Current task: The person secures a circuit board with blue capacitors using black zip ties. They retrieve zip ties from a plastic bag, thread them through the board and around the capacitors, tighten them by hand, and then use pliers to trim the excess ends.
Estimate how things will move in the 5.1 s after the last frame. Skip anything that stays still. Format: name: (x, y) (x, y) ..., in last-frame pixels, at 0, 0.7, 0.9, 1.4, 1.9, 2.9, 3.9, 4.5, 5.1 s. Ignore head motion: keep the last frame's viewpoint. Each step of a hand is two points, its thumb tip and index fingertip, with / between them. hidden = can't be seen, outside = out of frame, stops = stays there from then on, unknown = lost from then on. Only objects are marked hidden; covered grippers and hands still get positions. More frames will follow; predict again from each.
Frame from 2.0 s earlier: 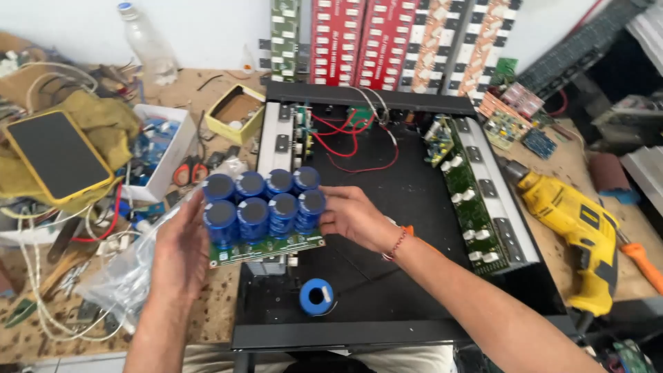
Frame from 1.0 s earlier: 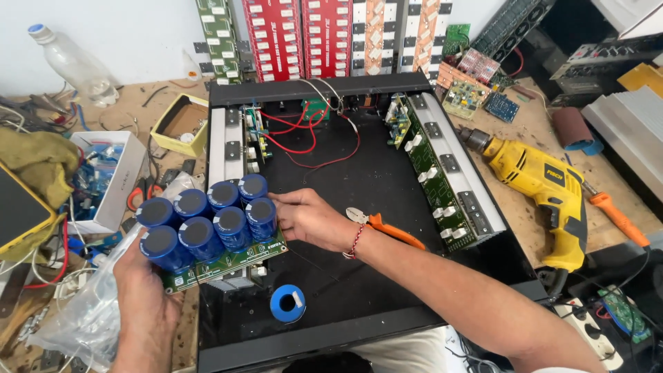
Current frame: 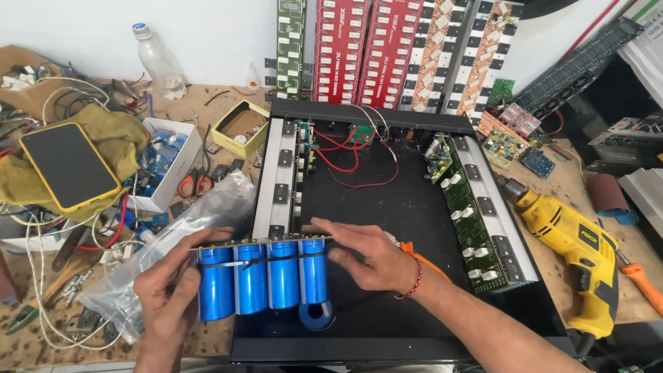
circuit board with blue capacitors: (264, 271) (242, 277) (255, 276) (277, 223) (272, 212) (253, 211) stops
clear plastic bag of zip ties: (166, 252) (166, 252) (166, 252) (166, 252) (166, 252) (166, 252) (105, 268) (144, 290) (168, 284)
left hand: (195, 270)/(208, 228) (191, 255)/(212, 238) (190, 255)/(212, 234) (211, 175)/(222, 191) (225, 188)/(234, 195) (106, 258)/(115, 256) (75, 265)/(73, 243) (129, 273)/(129, 251) (144, 273)/(142, 253)
right hand: (330, 252)/(319, 220) (317, 257)/(302, 231) (319, 252)/(305, 228) (324, 186)/(319, 197) (313, 182)/(309, 205) (362, 306)/(367, 305) (286, 284)/(282, 268) (233, 280)/(226, 291) (247, 285)/(252, 283)

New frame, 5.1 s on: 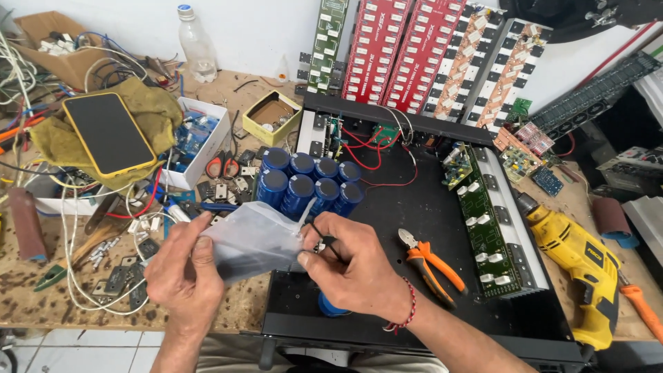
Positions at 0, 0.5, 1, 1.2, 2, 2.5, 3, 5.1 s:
clear plastic bag of zip ties: (249, 242) (250, 237) (265, 265) (270, 267) (248, 233) (279, 249) (279, 254) hidden
black zip tie: hidden hidden hidden hidden (454, 268) hidden hidden (517, 217)
left hand: (206, 236)/(204, 217) (207, 233)/(203, 216) (221, 245)/(225, 233) (206, 245)/(232, 234) (192, 226)/(203, 209) (229, 231)/(239, 220) (234, 233)/(242, 222) unknown
right hand: (305, 256)/(311, 253) (303, 250)/(298, 243) (304, 290)/(297, 288) (336, 301)/(310, 301) (507, 251)/(506, 262) (368, 276)/(361, 267) (339, 278)/(337, 282) (459, 212)/(457, 223)

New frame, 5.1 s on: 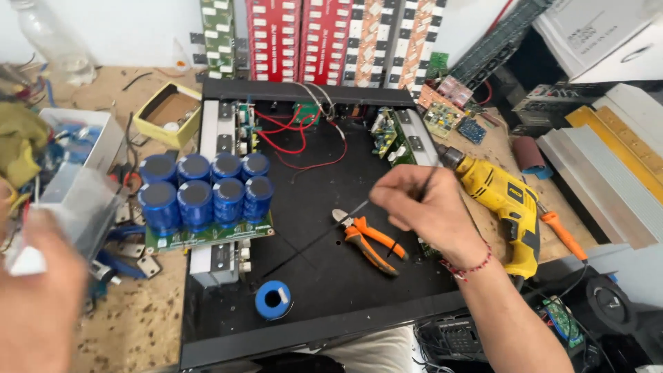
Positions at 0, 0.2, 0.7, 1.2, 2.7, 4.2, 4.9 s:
black zip tie: (316, 238) (311, 228) (293, 190) (267, 214) (314, 261) (299, 298) (301, 307)
black zip tie: (427, 184) (388, 197) (386, 190) (332, 189) (388, 166) (401, 240) (355, 294)
right hand: (372, 191)/(372, 201) (342, 189)/(348, 201) (358, 151)/(361, 161) (317, 204)/(331, 207) (395, 165)/(395, 159) (336, 226)/(328, 218) (308, 250)/(299, 244)

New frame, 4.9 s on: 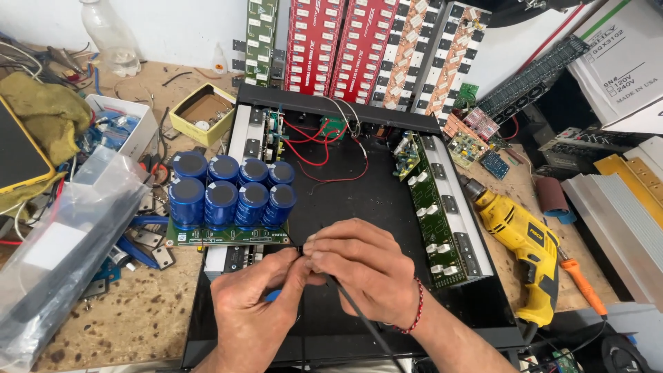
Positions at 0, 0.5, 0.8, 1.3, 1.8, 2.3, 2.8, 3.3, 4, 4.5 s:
black zip tie: (304, 321) (306, 325) (305, 334) (302, 273) (240, 333) hidden hidden hidden hidden hidden
black zip tie: (363, 318) (352, 324) (352, 327) (389, 225) (291, 288) (275, 253) (275, 253) (253, 260) (285, 242) (293, 245)
black zip tie: (366, 288) (366, 288) (366, 288) (366, 288) (366, 288) (366, 288) (358, 282) (329, 205) (318, 230) (337, 232)
left hand: (309, 264)/(305, 256) (309, 271)/(305, 251) (310, 275)/(305, 251) (303, 281)/(307, 290) (287, 322)/(277, 243) (267, 262)/(270, 244) (267, 263)/(278, 246) (272, 252)/(278, 233) (285, 255)/(286, 233) (288, 259)/(296, 235)
right hand: (320, 265)/(312, 258) (314, 270)/(310, 262) (313, 270)/(309, 259) (343, 244)/(356, 255) (310, 267)/(303, 265) (359, 296)/(381, 295) (326, 234)/(330, 231) (339, 207)/(324, 200) (324, 236)/(313, 226) (322, 238)/(317, 236)

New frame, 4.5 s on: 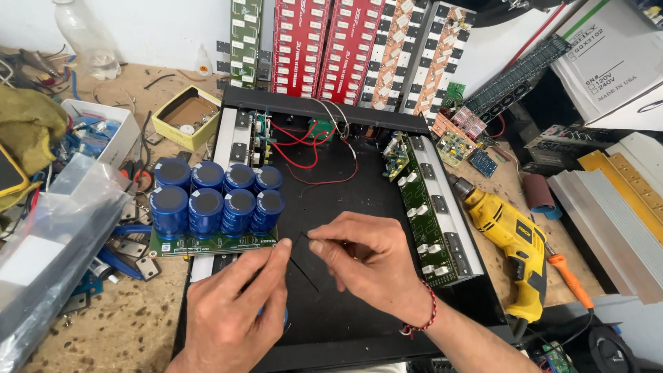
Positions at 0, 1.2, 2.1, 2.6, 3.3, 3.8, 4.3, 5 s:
black zip tie: (284, 252) (276, 247) (285, 255) (286, 264) (253, 258) (255, 256) (269, 258) (284, 268)
black zip tie: (326, 243) (315, 263) (368, 291) (357, 291) (251, 295) (303, 366) hidden outside
left hand: (279, 266)/(286, 241) (268, 264)/(275, 246) (271, 274)/(287, 255) (288, 273)/(287, 266) (262, 269)/(257, 245) (261, 273)/(254, 250) (267, 272)/(271, 264) (280, 287)/(285, 271)
right hand: (313, 244)/(308, 242) (301, 269)/(287, 274) (311, 269)/(308, 290) (308, 266)/(307, 285) (297, 283)/(284, 291) (305, 277)/(304, 308) (307, 277)/(318, 304) (302, 290)/(295, 304)

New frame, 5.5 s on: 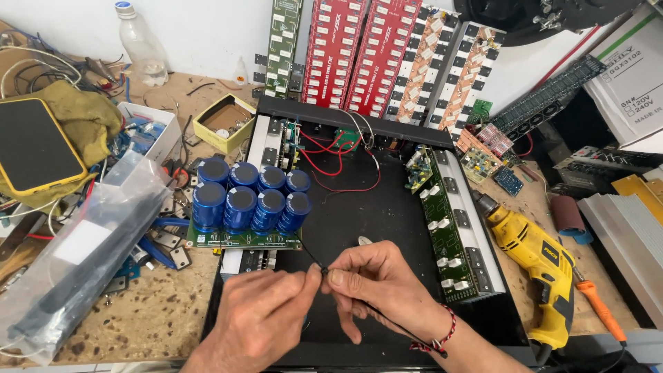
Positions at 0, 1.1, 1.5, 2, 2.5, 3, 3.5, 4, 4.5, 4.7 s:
black zip tie: hidden hidden (187, 282) (249, 280) (268, 251) (274, 242) (276, 241) stops
black zip tie: (317, 270) hidden hidden (185, 182) (192, 201) (193, 202) (192, 202) (189, 206) (198, 204) (197, 205)
black zip tie: (381, 314) (316, 157) (315, 201) (320, 215) (326, 210) (325, 212) (323, 208) (317, 216) (320, 217) (322, 227)
left hand: (311, 282)/(318, 272) (151, 160)/(148, 148) (181, 225)/(168, 184) (233, 252)/(231, 250) (281, 248)/(270, 253) (288, 243)/(277, 251) (289, 242)/(278, 250) (293, 245)/(279, 251) (300, 245)/(288, 254) (300, 245)/(286, 252)
right hand: (330, 280)/(326, 294) (330, 164)/(335, 176) (328, 214)/(326, 226) (321, 238)/(325, 247) (324, 230)/(329, 236) (327, 235)/(328, 233) (325, 235)/(325, 232) (322, 234)/(324, 232) (320, 230)/(318, 237) (331, 250)/(332, 264)

